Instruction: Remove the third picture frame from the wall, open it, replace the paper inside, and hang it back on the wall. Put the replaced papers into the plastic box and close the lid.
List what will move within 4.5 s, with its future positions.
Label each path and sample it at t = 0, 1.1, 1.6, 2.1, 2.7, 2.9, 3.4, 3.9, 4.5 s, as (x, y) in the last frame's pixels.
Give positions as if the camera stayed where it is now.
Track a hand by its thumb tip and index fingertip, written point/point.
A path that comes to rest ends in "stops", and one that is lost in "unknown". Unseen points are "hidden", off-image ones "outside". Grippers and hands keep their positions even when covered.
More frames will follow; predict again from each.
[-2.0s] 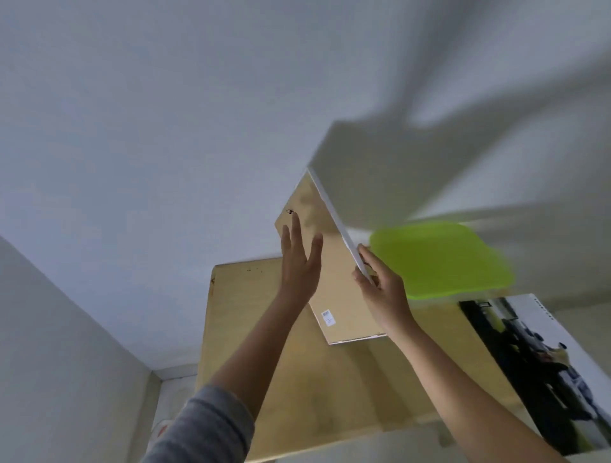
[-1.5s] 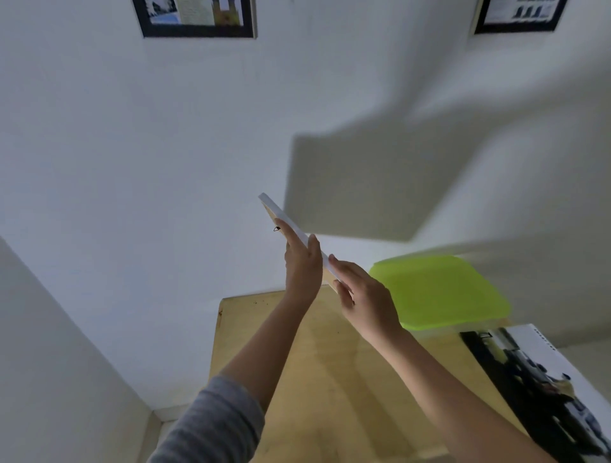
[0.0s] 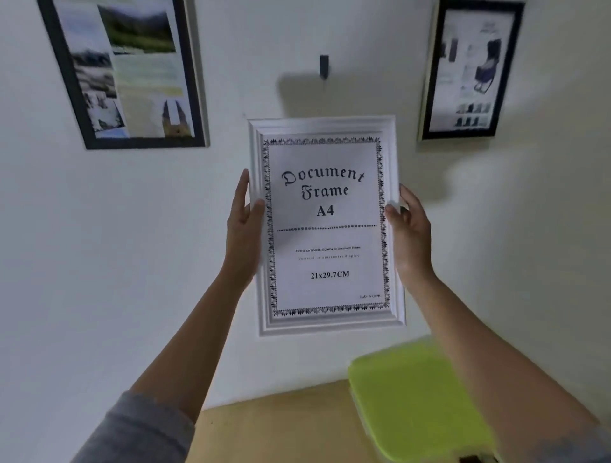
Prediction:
white document frame: (327, 227) (319, 169) (323, 169) (320, 166) (321, 166) (322, 166) (325, 222) stops
left hand: (259, 206)/(246, 176) (277, 148)/(257, 117) (283, 147)/(263, 117) (280, 154)/(263, 125) (283, 158)/(264, 132) (283, 158)/(263, 133) (289, 154)/(268, 130) (384, 313)/(377, 307) (385, 410)/(364, 389)
right hand: (384, 211)/(394, 189) (371, 152)/(380, 135) (375, 151)/(384, 134) (370, 164)/(377, 142) (372, 165)/(376, 151) (373, 166)/(378, 153) (385, 167)/(387, 153) (442, 293)/(437, 284) (478, 394)/(489, 382)

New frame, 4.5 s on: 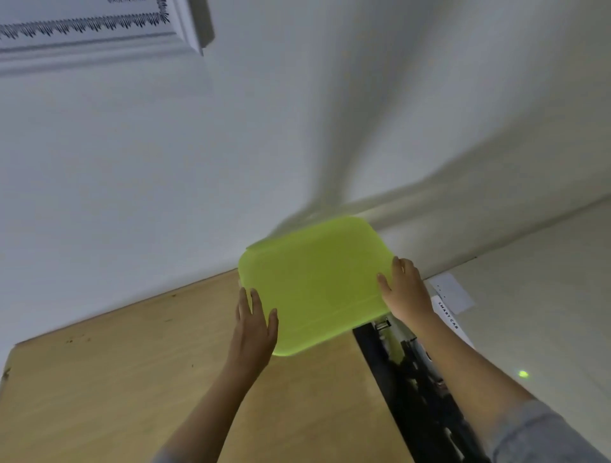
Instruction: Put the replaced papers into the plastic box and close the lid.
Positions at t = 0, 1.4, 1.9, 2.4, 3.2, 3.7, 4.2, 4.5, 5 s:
green plastic lid: (320, 284) (228, 321) outside outside (115, 433) stops
Smart Car poster: (415, 387) (415, 387) (415, 387) (415, 387) (415, 387) (433, 401) (437, 400) (450, 410) (450, 438)
left hand: (272, 309)/(251, 287) (169, 356)/(143, 336) outside outside (295, 429)/(287, 398) (430, 413)/(405, 370) (430, 409)/(405, 370) (429, 396)/(407, 358) (395, 364)/(393, 338)
right hand: (381, 273)/(397, 256) (304, 304)/(319, 282) (146, 429)/(172, 392) outside/(193, 433) (431, 412)/(433, 387) (516, 416)/(516, 392) (533, 406)/(516, 388) (548, 415)/(532, 396) (548, 416)/(533, 398)

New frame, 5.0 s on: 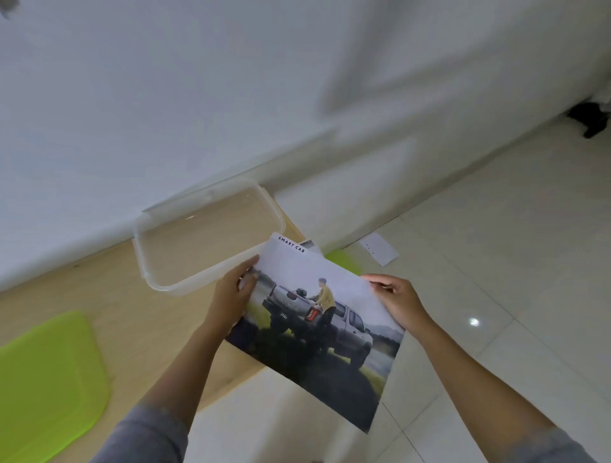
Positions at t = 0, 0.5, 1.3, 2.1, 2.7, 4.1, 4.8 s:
Smart Car poster: (313, 325) (219, 261) (204, 230) (206, 223) (201, 223) (237, 222) (237, 222)
white specification sheets: (310, 246) (310, 246) (310, 246) (310, 246) (310, 246) (338, 290) (290, 282)
left hand: (256, 271)/(258, 255) (122, 235)/(120, 220) (149, 245)/(138, 235) (188, 239)/(179, 227) (203, 243)/(184, 230) (308, 289)/(284, 273) (251, 285)/(241, 269)
right hand: (372, 288)/(360, 277) (286, 205)/(280, 199) (253, 186)/(248, 181) (244, 212)/(237, 197) (233, 225)/(238, 204) (368, 280)/(352, 265) (317, 253)/(302, 245)

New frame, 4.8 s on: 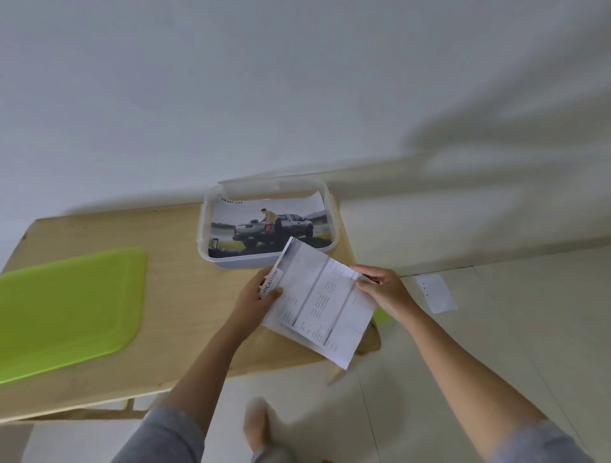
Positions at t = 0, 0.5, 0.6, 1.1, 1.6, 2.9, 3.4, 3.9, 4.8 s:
green plastic lid: (65, 310) (65, 310) (65, 310) (65, 310) (65, 310) (88, 318) (107, 276) (270, 225) (274, 229)
white specification sheets: (320, 301) (256, 201) (251, 194) (263, 205) (267, 222) (256, 228) (256, 228) hidden hidden
left hand: (282, 287)/(280, 268) (220, 212)/(213, 198) (217, 205)/(209, 193) (238, 221)/(225, 199) (239, 236)/(224, 222) outside (15, 306)/outside (214, 231)/(190, 219) (225, 224)/(200, 216)
right hand: (359, 281)/(346, 267) (304, 196)/(310, 181) (299, 195)/(300, 182) (303, 202)/(299, 190) (302, 223)/(299, 209) (95, 320)/(132, 289) (116, 281)/(155, 245) (301, 228)/(330, 204) (315, 220)/(330, 202)

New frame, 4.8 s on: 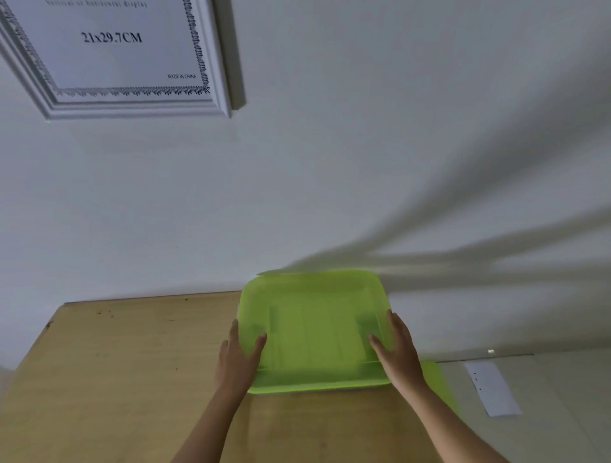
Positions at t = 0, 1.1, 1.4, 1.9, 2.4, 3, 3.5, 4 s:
left hand: (264, 334)/(236, 318) (272, 339)/(250, 315) stops
right hand: (370, 336)/(387, 311) (386, 331)/(397, 315) (385, 324)/(398, 312) (387, 330)/(398, 316) stops

